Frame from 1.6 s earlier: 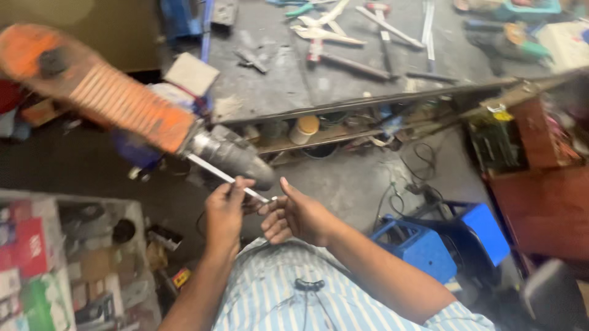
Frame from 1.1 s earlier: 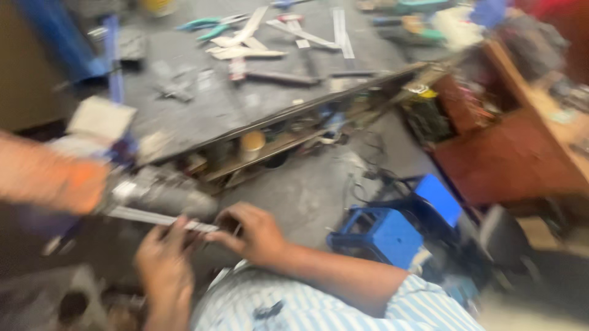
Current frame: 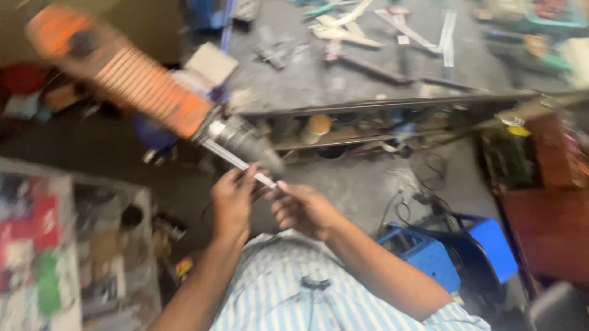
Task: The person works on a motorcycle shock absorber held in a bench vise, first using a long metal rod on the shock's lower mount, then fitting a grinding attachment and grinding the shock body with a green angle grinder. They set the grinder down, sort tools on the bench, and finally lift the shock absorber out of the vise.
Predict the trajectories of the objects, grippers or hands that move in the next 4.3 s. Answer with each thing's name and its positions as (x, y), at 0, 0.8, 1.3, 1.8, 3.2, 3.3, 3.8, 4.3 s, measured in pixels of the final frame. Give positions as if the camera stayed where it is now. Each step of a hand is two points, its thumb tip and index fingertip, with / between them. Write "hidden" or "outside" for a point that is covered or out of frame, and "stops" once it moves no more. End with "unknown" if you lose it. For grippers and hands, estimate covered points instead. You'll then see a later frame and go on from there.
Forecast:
left hand: (251, 170)/(257, 169) (253, 161)/(260, 160) (256, 164)/(259, 169) (249, 169)/(255, 163) (248, 170)/(250, 162) (251, 168)/(253, 165) (253, 170)/(256, 169) (242, 175)/(240, 173)
right hand: (280, 182)/(268, 197) (287, 176)/(271, 192) (275, 208)/(285, 175) (276, 197)/(274, 186) (286, 179)/(273, 190) (272, 186)/(270, 194) (281, 186)/(260, 190) (266, 189)/(261, 198)

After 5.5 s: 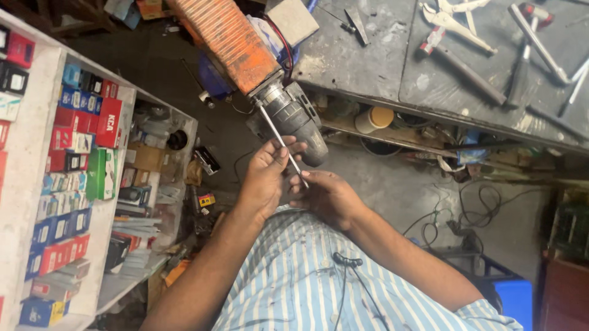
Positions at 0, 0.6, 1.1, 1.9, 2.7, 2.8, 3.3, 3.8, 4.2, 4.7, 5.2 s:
long silver L-shaped hex key: (282, 143) (288, 148) (291, 146) (291, 146) (281, 147) (283, 149) (357, 168) (337, 179) (277, 163) (285, 150) (285, 142)
grey side handle bracket: (305, 104) (305, 104) (305, 104) (305, 104) (305, 104) (305, 104) (305, 104) (305, 104) (305, 104) (327, 94) (320, 102)
small black socket bolt: (258, 102) (258, 102) (258, 102) (258, 102) (257, 106) (258, 108) (294, 78) (327, 50) (351, 30) stops
left hand: (285, 149)/(291, 144) (291, 153)/(294, 147) (297, 154)/(302, 150) (292, 147)/(298, 140) (257, 107)/(256, 120) (260, 108)/(258, 120) (343, 30)/(340, 26) (364, 30)/(352, 23) (272, 161)/(266, 157) (283, 123)/(277, 100) (262, 123)/(268, 112)
right hand: (307, 170)/(296, 175) (314, 172)/(300, 183) (325, 174)/(306, 174) (338, 172)/(308, 179) (306, 193)/(308, 184) (307, 195)/(309, 187) (347, 208)/(344, 201) (348, 217)/(343, 222) (303, 191)/(301, 202) (308, 179)/(304, 189) (306, 171)/(304, 181)

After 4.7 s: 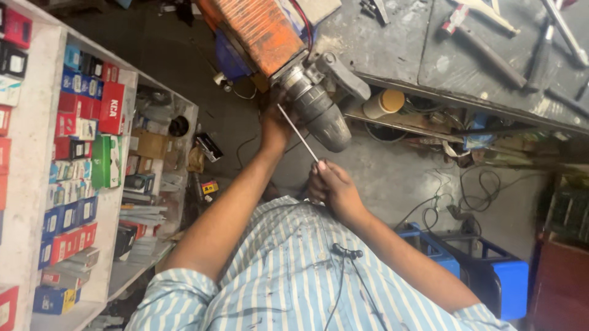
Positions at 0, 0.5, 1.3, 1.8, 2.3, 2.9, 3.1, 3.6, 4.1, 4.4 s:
long silver L-shaped hex key: (299, 135) (299, 127) (299, 127) (301, 126) (303, 132) (301, 137) (293, 132) (300, 129) (309, 128) (306, 130)
left hand: (294, 107)/(287, 83) (274, 107)/(279, 96) (283, 108)/(283, 101) (290, 118)/(286, 113) (313, 142)/(313, 141) (308, 147)/(308, 144) (304, 146)/(303, 142) (308, 146)/(308, 133) (314, 136)/(314, 134) (311, 139)/(312, 130)
right hand: (322, 164)/(318, 175) (321, 156)/(318, 167) (319, 158)/(315, 168) (320, 155)/(317, 164) (311, 177)/(331, 161) (318, 188)/(316, 162) (305, 189)/(328, 169) (319, 174)/(316, 173) (349, 152)/(337, 154) (328, 151)/(316, 148)

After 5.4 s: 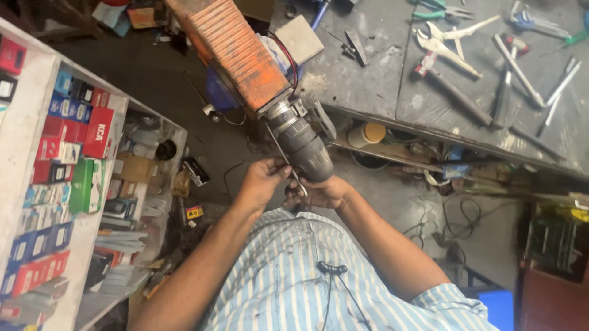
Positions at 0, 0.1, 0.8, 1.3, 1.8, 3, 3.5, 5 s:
long silver L-shaped hex key: (284, 157) (282, 155) (274, 144) (280, 150) (288, 152) (294, 157) (294, 162) (315, 192)
left hand: (290, 168)/(293, 166) (288, 166)/(291, 164) (275, 149)/(280, 150) (278, 147)/(285, 153) (285, 143)/(291, 143) (287, 144)/(293, 143) (291, 150)/(293, 149) (283, 155)/(277, 152)
right hand: (303, 180)/(292, 176) (299, 178)/(289, 172) (287, 171)/(278, 163) (296, 171)/(284, 163) (301, 169)/(289, 159) (306, 176)/(296, 161) (304, 177)/(295, 167) (324, 215)/(324, 215)

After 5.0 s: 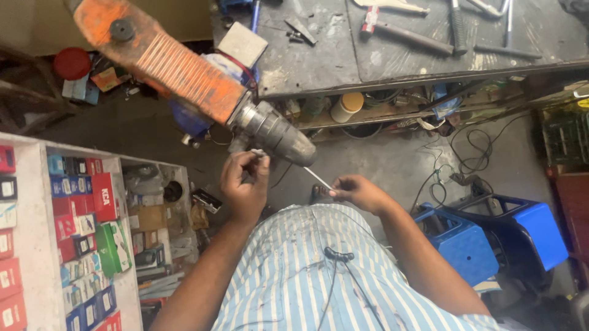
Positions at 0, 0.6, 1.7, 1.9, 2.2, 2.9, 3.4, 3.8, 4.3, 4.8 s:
long silver L-shaped hex key: (315, 177) (333, 173) (257, 135) (258, 137) (259, 136) (276, 133) (279, 129) (293, 140) (288, 140) (285, 133)
grey side handle bracket: (241, 144) (241, 144) (206, 180) (211, 176) (223, 177) (251, 159) stops
small black socket bolt: (257, 153) hidden hidden hidden hidden hidden (270, 21) stops
left hand: (267, 154)/(261, 152) (281, 40)/(269, 27) (241, 184)/(225, 186) (245, 186)/(226, 189) (250, 198)/(221, 187) (298, 204)/(290, 181) (315, 175)/(316, 156) (295, 157)/(297, 136) (281, 151)/(287, 136) (287, 153)/(299, 137)
right hand: (331, 195)/(331, 194) (350, 186)/(347, 191) (287, 147)/(280, 155) (287, 149)/(280, 156) (286, 148)/(283, 157) (311, 163)/(299, 145) (319, 157)/(305, 143) (327, 149)/(325, 152) (320, 137)/(314, 164) (317, 160)/(317, 151)

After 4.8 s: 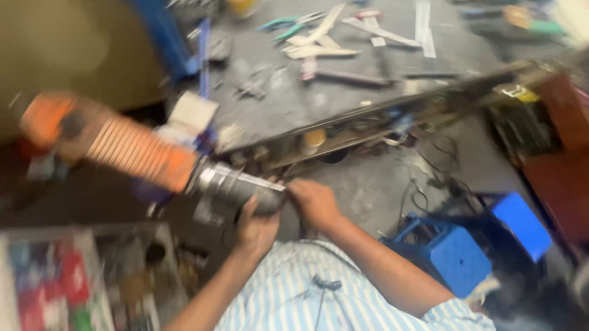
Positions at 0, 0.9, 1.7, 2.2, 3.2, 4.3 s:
long silver L-shaped hex key: (250, 179) (255, 185) (242, 187) (241, 188) (253, 182) (253, 183)
left hand: (253, 200)/(264, 181) (253, 201)/(254, 179) (242, 203)/(249, 185) (238, 202)/(243, 187) (249, 196)/(252, 179) (251, 196)/(254, 179)
right hand: (285, 199)/(284, 190) (283, 199)/(288, 197) (271, 201)/(273, 207) (279, 195)/(275, 205) (284, 194)/(287, 193) (280, 199)/(284, 194)

